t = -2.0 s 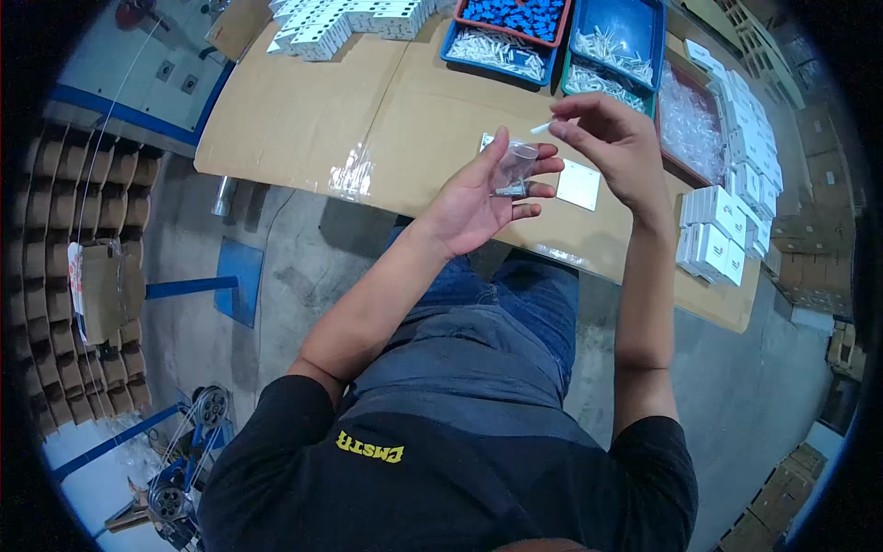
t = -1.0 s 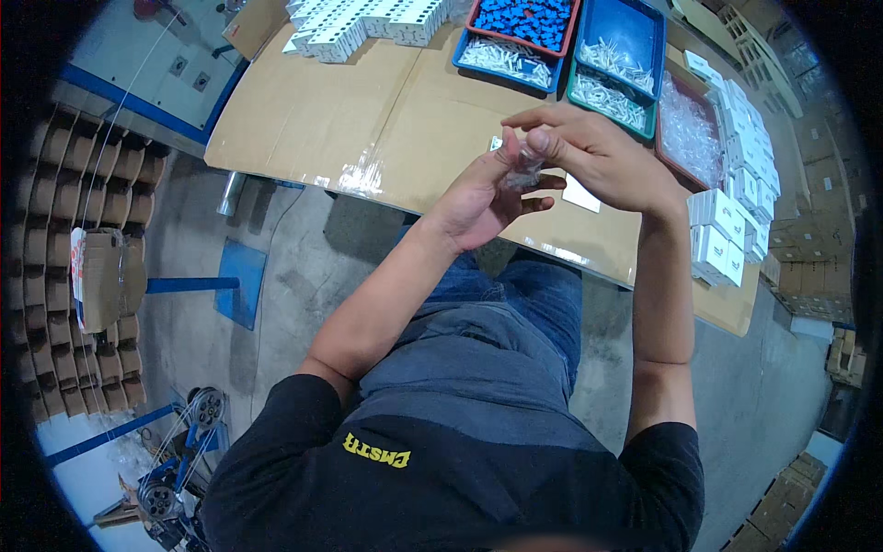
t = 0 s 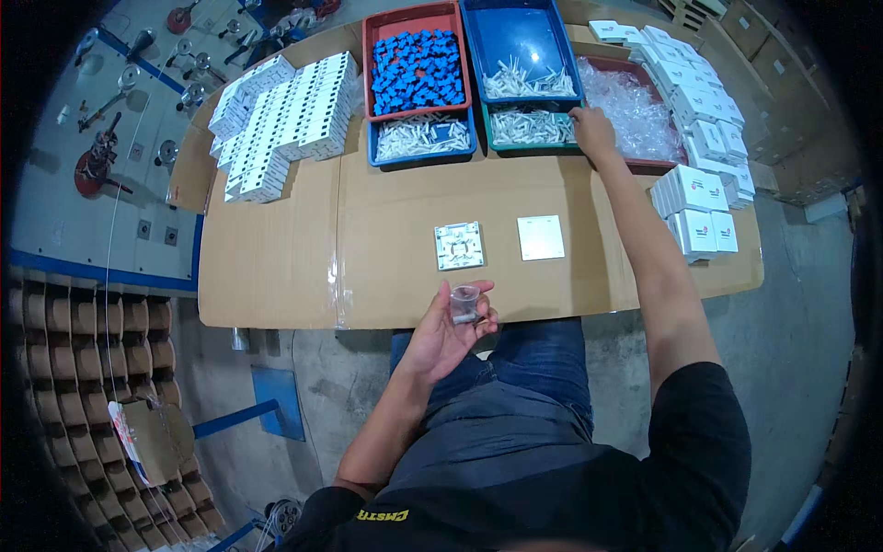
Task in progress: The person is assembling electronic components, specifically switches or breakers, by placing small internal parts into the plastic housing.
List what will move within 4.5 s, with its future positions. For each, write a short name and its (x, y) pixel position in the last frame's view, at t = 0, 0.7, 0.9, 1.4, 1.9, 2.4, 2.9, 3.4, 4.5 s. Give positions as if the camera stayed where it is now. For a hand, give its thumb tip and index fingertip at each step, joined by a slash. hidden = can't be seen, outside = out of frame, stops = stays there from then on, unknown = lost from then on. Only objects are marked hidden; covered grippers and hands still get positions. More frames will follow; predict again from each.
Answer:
small clear plastic bag: (465, 305) (453, 277) (459, 261) (461, 269) (449, 279) (456, 289) (444, 280) (451, 281) (460, 293)
thin clear sleeve with metal pin: hidden (571, 134) (586, 172) (481, 248) (443, 277) (444, 280) (445, 282) (455, 279) (463, 298)
left hand: (436, 280)/(490, 284) (421, 253)/(476, 247) (421, 239)/(482, 228) (421, 243)/(490, 233) (410, 250)/(475, 241) (442, 269)/(484, 251) (431, 277)/(445, 267) (432, 280)/(435, 261) (442, 286)/(437, 271)
right hand: (577, 119)/(572, 115) (571, 130)/(568, 127) (577, 177)/(570, 164) (494, 233)/(489, 212) (447, 255)/(449, 245) (470, 277)/(469, 260) (490, 219)/(493, 211) (474, 266)/(470, 260) (473, 275)/(474, 268)

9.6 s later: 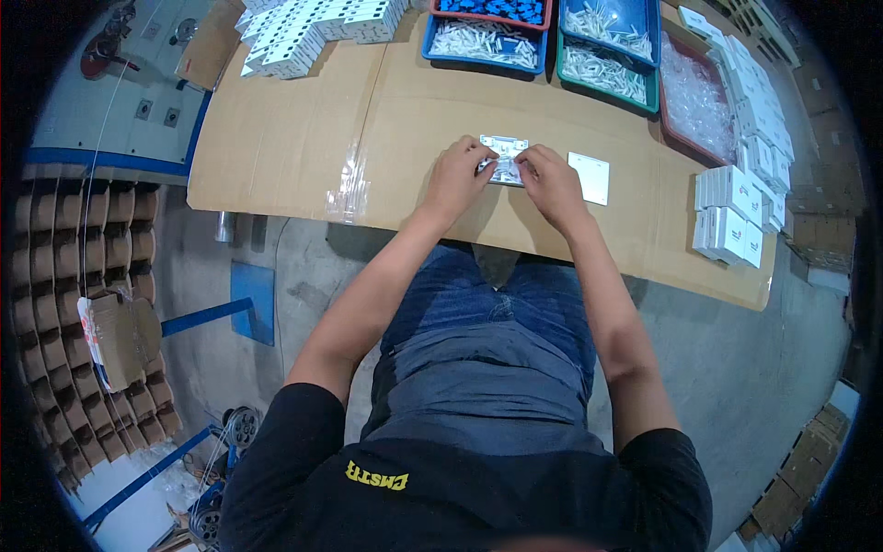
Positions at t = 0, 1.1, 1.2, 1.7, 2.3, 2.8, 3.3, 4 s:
white square plastic housing: (504, 160) (522, 162) (524, 164) (520, 162) (513, 178) (509, 180) (513, 179) (523, 161)
left hand: (493, 166)/(491, 158) (499, 162)/(498, 155) (499, 161)/(498, 156) (497, 161)/(497, 155) (503, 190)/(492, 172) (506, 184)/(497, 166) (505, 189)/(496, 164) (510, 196)/(487, 142)
right hand: (522, 167)/(521, 161) (526, 159)/(526, 154) (526, 163)/(526, 160) (526, 160)/(525, 156) (528, 175)/(525, 172) (528, 178)/(527, 170) (526, 183)/(526, 171) (524, 188)/(525, 177)

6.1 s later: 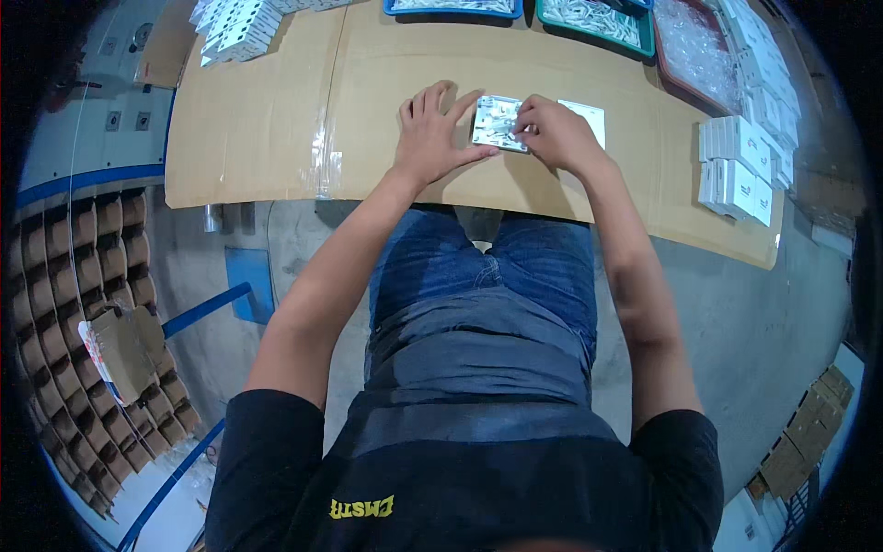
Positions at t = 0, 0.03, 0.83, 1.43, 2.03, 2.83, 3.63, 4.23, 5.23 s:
small blue plastic connector: hidden hidden hidden hidden hidden hidden outside outside (744, 39)
left hand: (494, 154)/(477, 98) (495, 153)/(480, 101) (490, 149)/(486, 128) (490, 150)/(487, 125) (491, 152)/(469, 87) (502, 158)/(480, 101) (499, 167)/(478, 102) stops
right hand: (523, 132)/(522, 129) (523, 133)/(522, 129) (530, 133)/(524, 131) (536, 134)/(528, 128) (541, 138)/(533, 127) outside unknown

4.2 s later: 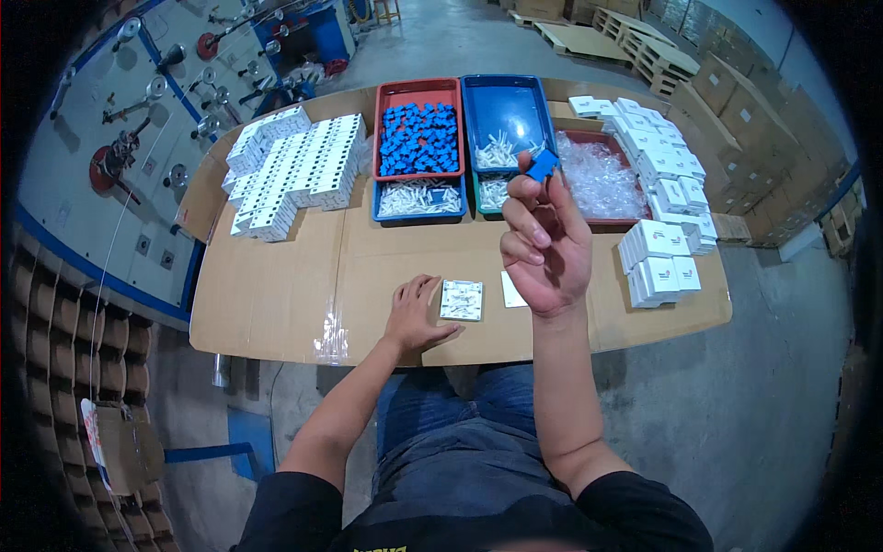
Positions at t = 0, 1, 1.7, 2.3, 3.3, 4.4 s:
small blue plastic connector: (542, 166) (551, 190) (548, 183) (548, 183) (509, 282) (449, 283)
right hand: (566, 177)/(526, 153) (578, 190)/(541, 155) (573, 193)/(552, 166) (578, 198)/(560, 160) (526, 286)/(494, 263) (452, 290)/(446, 275)

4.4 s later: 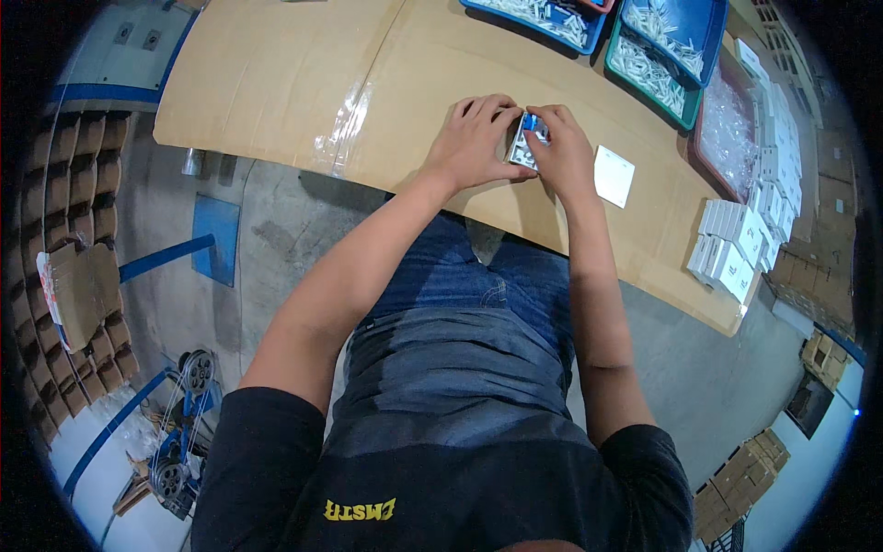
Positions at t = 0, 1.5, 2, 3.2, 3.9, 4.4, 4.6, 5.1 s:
small clear plastic bag: (524, 149) (524, 149) (547, 147) (551, 201) (549, 200) (549, 205) stops
white square plastic housing: (531, 144) (541, 143) (547, 142) (555, 200) (552, 200) (552, 203) stops
white square plastic cover: (613, 177) (615, 178) (616, 185) (664, 218) (661, 203) (673, 226) (679, 229) (660, 261)
small blue plastic connector: (531, 124) (528, 120) (534, 118) (586, 173) (588, 187) (588, 193) (590, 197) (589, 201)
left hand: (530, 172)/(518, 110) (532, 171)/(521, 110) (535, 172)/(527, 110) (501, 133)/(584, 148) (517, 146)/(586, 164) (526, 151)/(590, 172) stops
right hand: (531, 133)/(531, 112) (593, 180)/(622, 168) (607, 186)/(624, 185) (669, 210)/(661, 186) (657, 202)/(656, 182) (686, 224)/(657, 174) (713, 231)/(676, 169) (684, 257)/(643, 175)

